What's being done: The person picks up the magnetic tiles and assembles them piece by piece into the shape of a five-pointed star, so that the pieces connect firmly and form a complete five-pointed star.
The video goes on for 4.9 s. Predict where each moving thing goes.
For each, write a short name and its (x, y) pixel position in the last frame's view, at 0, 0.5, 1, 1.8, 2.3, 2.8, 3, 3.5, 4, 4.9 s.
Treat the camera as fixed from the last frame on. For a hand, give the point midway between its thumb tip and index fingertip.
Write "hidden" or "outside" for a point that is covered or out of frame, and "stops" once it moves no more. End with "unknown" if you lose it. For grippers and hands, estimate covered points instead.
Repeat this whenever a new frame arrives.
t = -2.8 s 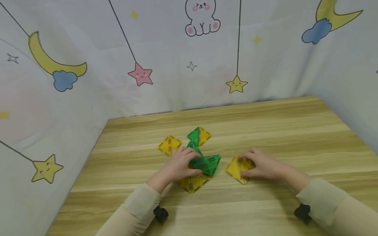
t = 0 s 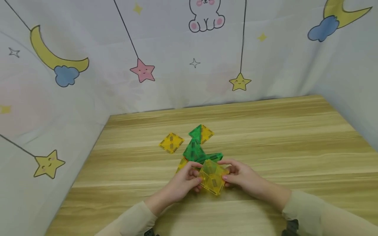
green and yellow magnetic tile star assembly: (196, 159) (196, 159) (196, 159) (196, 162) (211, 161) (226, 159) (229, 159) (224, 156) stops
yellow magnetic tile pair: (213, 177) (203, 172) (202, 176) (202, 180) (219, 178) (235, 175) (239, 175) stops
green and yellow magnetic tile pair: (201, 133) (201, 133) (201, 133) (201, 133) (201, 133) (201, 133) (201, 133) (201, 133) (201, 134) (193, 153)
left hand: (200, 171) (191, 170) (192, 176) (189, 169) (203, 166) (216, 165) (219, 165) (208, 151) (200, 143) (191, 157)
right hand: (215, 169) (205, 171) (202, 175) (203, 178) (218, 175) (233, 172) (237, 172) (241, 167) (245, 163) (229, 157)

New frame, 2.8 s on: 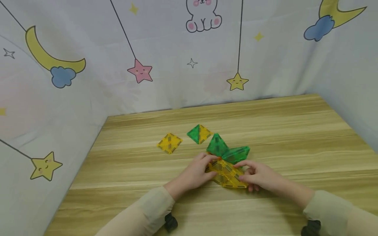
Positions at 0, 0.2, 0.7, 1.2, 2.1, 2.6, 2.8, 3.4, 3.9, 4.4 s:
green and yellow magnetic tile pair: (199, 134) (199, 134) (199, 134) (200, 134) (192, 153) (189, 168) (189, 173) (186, 180) stops
left hand: (214, 164) (217, 164) (207, 150) (198, 143) (189, 157) (186, 172) (185, 178) (182, 185) (177, 181) (178, 181)
right hand: (231, 171) (235, 171) (239, 167) (243, 163) (227, 156) (208, 168) (204, 173) (193, 180) stops

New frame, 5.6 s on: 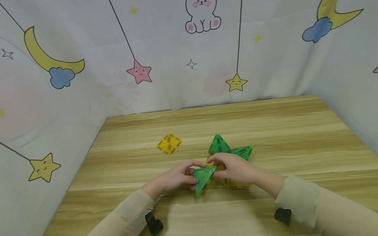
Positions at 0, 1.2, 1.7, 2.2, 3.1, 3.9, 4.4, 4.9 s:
green and yellow magnetic tile pair: (205, 177) (215, 174) (217, 177) (217, 177) (212, 181) stops
yellow magnetic tile pair: (169, 144) (169, 144) (169, 144) (169, 144) (170, 142) (169, 144) (170, 146) (172, 161)
left hand: (199, 173) (205, 168) (210, 172) (209, 173) (176, 149) (166, 144) (166, 145) (168, 161)
right hand: (207, 168) (219, 163) (221, 163) (220, 163) (199, 152) (196, 152) (195, 152) (187, 157)

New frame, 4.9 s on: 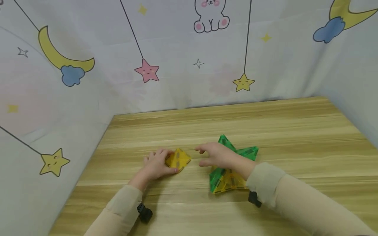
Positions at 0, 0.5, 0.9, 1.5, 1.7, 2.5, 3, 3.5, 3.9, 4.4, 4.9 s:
green and yellow magnetic tile star assembly: (228, 172) (228, 172) (228, 172) (228, 172) (228, 172) (228, 172) (228, 172) (228, 172) (228, 172) (228, 172) (233, 161)
yellow magnetic tile pair: (178, 160) (180, 167) (179, 169) (180, 168) (180, 166) (186, 168) (192, 161) (201, 160) (206, 161) (210, 161) (211, 163)
left hand: (174, 160) (176, 167) (173, 168) (172, 168) (173, 166) (179, 159) (186, 153) (191, 151) (194, 155) (197, 153) (202, 157)
right hand: (193, 156) (189, 163) (186, 166) (185, 165) (185, 163) (188, 155) (195, 155) (203, 153) (207, 154) (215, 157) (238, 151)

